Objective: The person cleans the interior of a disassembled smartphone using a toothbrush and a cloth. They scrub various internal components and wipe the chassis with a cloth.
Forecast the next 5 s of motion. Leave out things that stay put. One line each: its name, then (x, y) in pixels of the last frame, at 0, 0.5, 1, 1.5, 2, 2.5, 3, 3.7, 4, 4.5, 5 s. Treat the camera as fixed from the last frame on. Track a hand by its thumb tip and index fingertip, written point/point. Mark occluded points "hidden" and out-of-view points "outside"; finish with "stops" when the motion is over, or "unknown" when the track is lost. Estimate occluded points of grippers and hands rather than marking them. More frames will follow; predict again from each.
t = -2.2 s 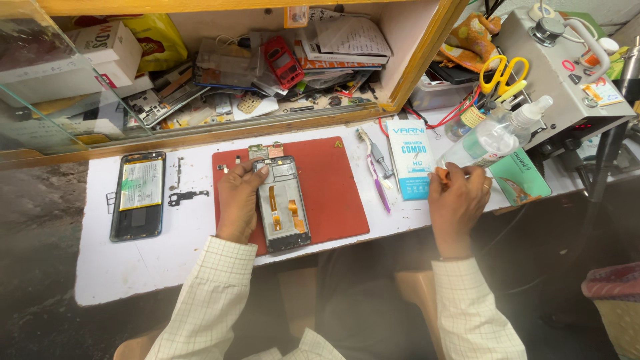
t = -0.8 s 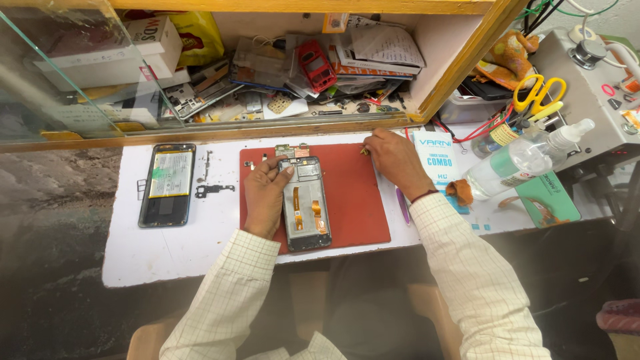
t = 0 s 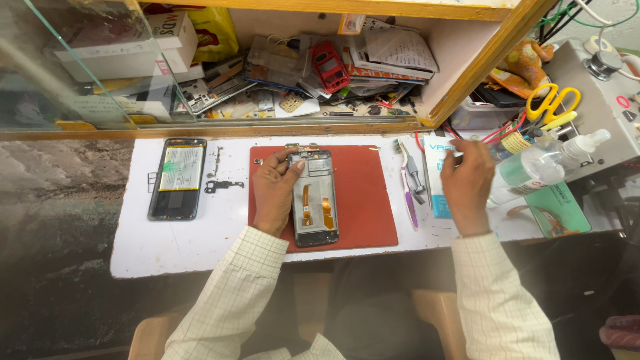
phone chassis with orange flex cables: (314, 198) (315, 199) (314, 196) (322, 187) (323, 186) (320, 188) stops
small thin metal blade: (374, 148) (374, 148) (374, 148) (374, 148) (374, 148) (374, 148) (374, 148) (356, 143) (322, 149) stops
left hand: (301, 164)/(298, 150) (303, 168)/(299, 146) (301, 170)/(291, 142) (302, 173)/(306, 162) (303, 172)/(306, 160) (308, 171)/(302, 155) (309, 172)/(304, 150) stops
right hand: (449, 152)/(452, 146) (352, 180)/(351, 168) (332, 202)/(330, 193) (338, 197)/(337, 186) (339, 194)/(337, 179) (340, 194)/(337, 183) (385, 166)/(388, 156) (358, 147)/(357, 145) (329, 155)/(325, 149) stops

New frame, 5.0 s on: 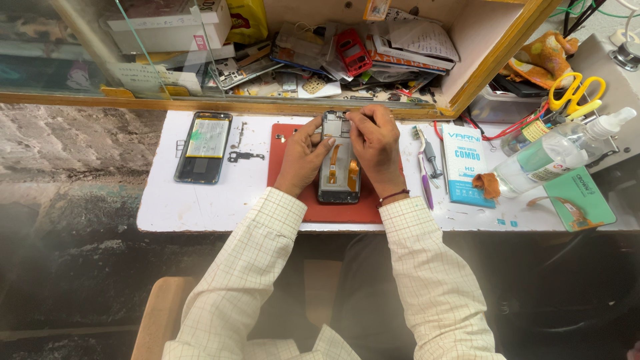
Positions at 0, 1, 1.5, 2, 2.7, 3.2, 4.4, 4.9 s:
phone chassis with orange flex cables: (339, 157) (340, 157) (339, 158) (342, 157) (343, 156) (344, 160) (353, 179) (353, 180)
small thin metal blade: (345, 115) (342, 115) (341, 116) (365, 116) (420, 169) stops
left hand: (334, 140)/(330, 115) (334, 141)/(331, 116) (334, 141)/(331, 115) (333, 140)/(329, 116) (332, 145)/(328, 117) (333, 150)/(338, 129) (359, 185)/(364, 162) (352, 204)/(351, 169)
right hand: (354, 120)/(349, 114) (349, 118)/(347, 114) (349, 120)/(346, 116) (369, 120)/(366, 113) (420, 169)/(420, 164) (417, 165)/(419, 161) stops

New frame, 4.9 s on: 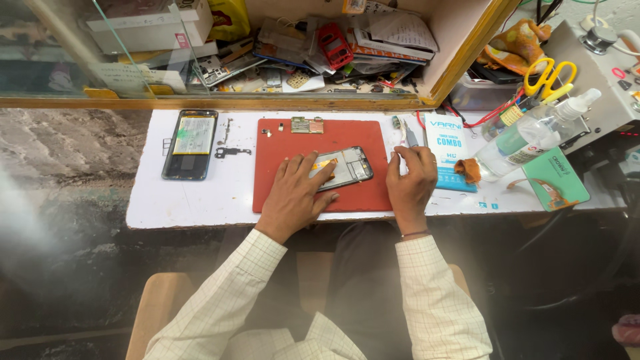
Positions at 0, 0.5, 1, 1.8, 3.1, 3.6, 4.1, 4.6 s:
purple and white toothbrush: (403, 157) (404, 152) (505, 96) (638, 105) (441, 271) (352, 314) (362, 241) (348, 209)
small thin metal blade: (398, 155) (408, 162) (417, 170) stops
left hand: (336, 195)/(333, 161) (336, 194)/(332, 164) (325, 194)/(331, 163) (350, 187)/(350, 164) (340, 166)/(351, 152) (313, 166)/(317, 161) (329, 177)/(321, 169) (331, 179)/(319, 170)
right hand: (395, 154)/(396, 149) (392, 124)/(403, 118) (492, 86)/(502, 72) (591, 101)/(589, 79) (462, 203)/(454, 220) (356, 344)/(348, 314) (366, 266)/(363, 242) (356, 223)/(351, 209)

